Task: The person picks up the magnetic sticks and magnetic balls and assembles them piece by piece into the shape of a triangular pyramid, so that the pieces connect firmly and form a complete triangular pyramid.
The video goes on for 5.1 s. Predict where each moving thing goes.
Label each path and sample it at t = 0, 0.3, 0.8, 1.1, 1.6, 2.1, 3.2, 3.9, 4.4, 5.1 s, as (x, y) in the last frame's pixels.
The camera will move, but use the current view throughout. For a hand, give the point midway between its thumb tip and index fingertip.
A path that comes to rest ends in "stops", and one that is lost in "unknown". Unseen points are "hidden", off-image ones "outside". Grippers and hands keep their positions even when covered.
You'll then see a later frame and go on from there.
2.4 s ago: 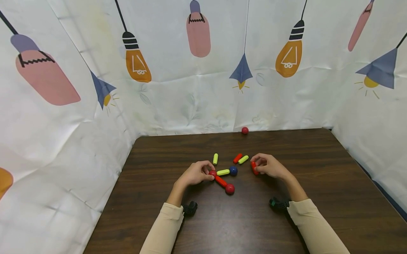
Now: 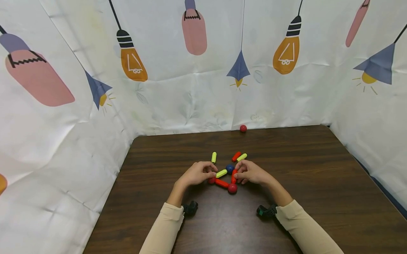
red magnetic ball: (232, 188) (230, 190) (227, 193) (226, 193) (226, 194) (226, 194) (223, 194) stops
red magnetic stick: (234, 176) (232, 178) (229, 180) stops
right hand: (229, 174) (227, 177) (225, 178) (224, 176) (222, 175) (221, 175) (225, 174) (239, 160) (238, 160) (238, 168)

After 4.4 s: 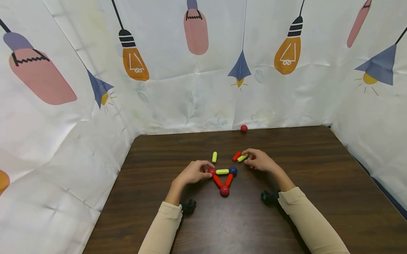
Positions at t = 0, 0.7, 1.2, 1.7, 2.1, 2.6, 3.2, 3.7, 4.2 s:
yellow magnetic stick: (242, 158) (245, 165) (243, 159) (236, 160) (234, 164) (233, 164) (230, 166) (229, 167) (229, 169)
right hand: (239, 160) (239, 168) (237, 163) (231, 164) (228, 167) (228, 170) (225, 171) stops

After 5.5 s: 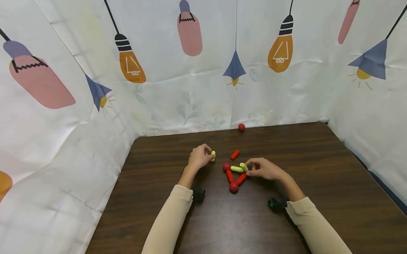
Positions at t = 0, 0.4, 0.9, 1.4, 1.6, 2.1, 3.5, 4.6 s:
red magnetic ball: (226, 167) (223, 165) (217, 164) (214, 163) (215, 163) (216, 163) hidden hidden
red magnetic ball: (233, 188) (230, 186) (223, 184) (220, 182) (221, 182) (221, 182) (220, 183) (223, 185)
blue magnetic ball: (249, 169) (246, 166) (239, 165) (235, 164) stops
red magnetic stick: (230, 176) (227, 175) (220, 173) (217, 172) (218, 172) (218, 171) (217, 172) (217, 176)
yellow magnetic stick: (237, 169) (234, 167) (226, 166) (224, 165) (225, 165) (225, 164) (223, 165) (221, 167)
red magnetic stick: (241, 179) (237, 177) (231, 175) stops
yellow magnetic stick: (244, 167) (241, 165) (233, 164) (230, 162) stops
yellow magnetic stick: (213, 155) (211, 155) (205, 154) (208, 153) (209, 154) (214, 157) (216, 160) (215, 164)
left hand: (207, 155) (206, 157) (200, 153) (202, 155) (204, 155) (209, 159) (211, 163) (209, 168)
right hand: (240, 172) (237, 170) (230, 169) (227, 168) stops

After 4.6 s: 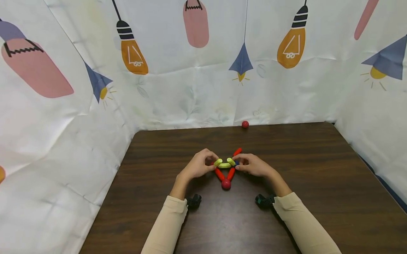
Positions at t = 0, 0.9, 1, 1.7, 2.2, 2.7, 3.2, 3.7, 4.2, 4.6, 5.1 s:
red magnetic ball: hidden (199, 169) (199, 168) (208, 175) (210, 176) (213, 177) (216, 176) stops
red magnetic ball: (226, 184) (223, 172) (223, 170) (228, 164) (228, 164) (231, 165) (233, 165) (234, 165) (234, 165) hidden hidden
blue magnetic ball: (237, 163) (215, 155) (212, 154) (211, 156) (210, 156) (212, 157) stops
red magnetic stick: (219, 175) (211, 172) (212, 170) (218, 169) (218, 169) (221, 170) (225, 171) stops
yellow magnetic stick: (224, 165) (208, 162) (208, 161) hidden hidden hidden (214, 166) stops
red magnetic stick: (231, 174) (217, 163) (216, 161) (219, 159) (219, 159) (221, 160) stops
yellow magnetic stick: (231, 162) (211, 153) (210, 152) (211, 153) (210, 153) (213, 154) (217, 155) stops
yellow magnetic stick: (218, 162) (205, 162) (205, 162) (210, 164) (210, 165) (212, 165) (217, 166) stops
red magnetic stick: (237, 152) (237, 152) (237, 152) (246, 157) (247, 157) (241, 154) (237, 155) (235, 156) (233, 158) stops
left hand: (212, 166) (199, 167) (199, 166) (206, 164) (205, 164) (207, 165) (211, 166) stops
right hand: (228, 166) (232, 156) (232, 156) (239, 160) (242, 160) (236, 157) (232, 158) (229, 159) (227, 160) (225, 162) (224, 162)

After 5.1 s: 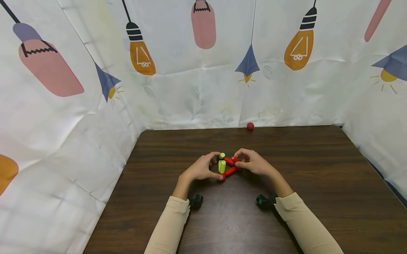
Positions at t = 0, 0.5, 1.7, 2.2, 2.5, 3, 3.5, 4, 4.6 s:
red magnetic ball: (222, 177) (220, 178) (220, 178) (220, 177) (221, 179) (221, 179) (225, 181) (231, 183) (232, 182)
yellow magnetic stick: (223, 167) (222, 166) (223, 167) (222, 166) (223, 168) (224, 169) (228, 170) (231, 171) (232, 171)
left hand: (217, 166) (217, 163) (216, 157) (218, 158) (218, 159) (219, 160) (215, 161) (214, 166) (214, 167)

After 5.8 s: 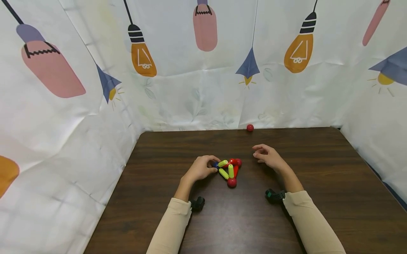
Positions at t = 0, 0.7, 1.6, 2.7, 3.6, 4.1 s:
red magnetic ball: (250, 128) (250, 128) (249, 139) (232, 157) (230, 160) (230, 160)
right hand: (248, 152) (244, 130) (243, 140) (224, 158) (222, 162) (223, 162)

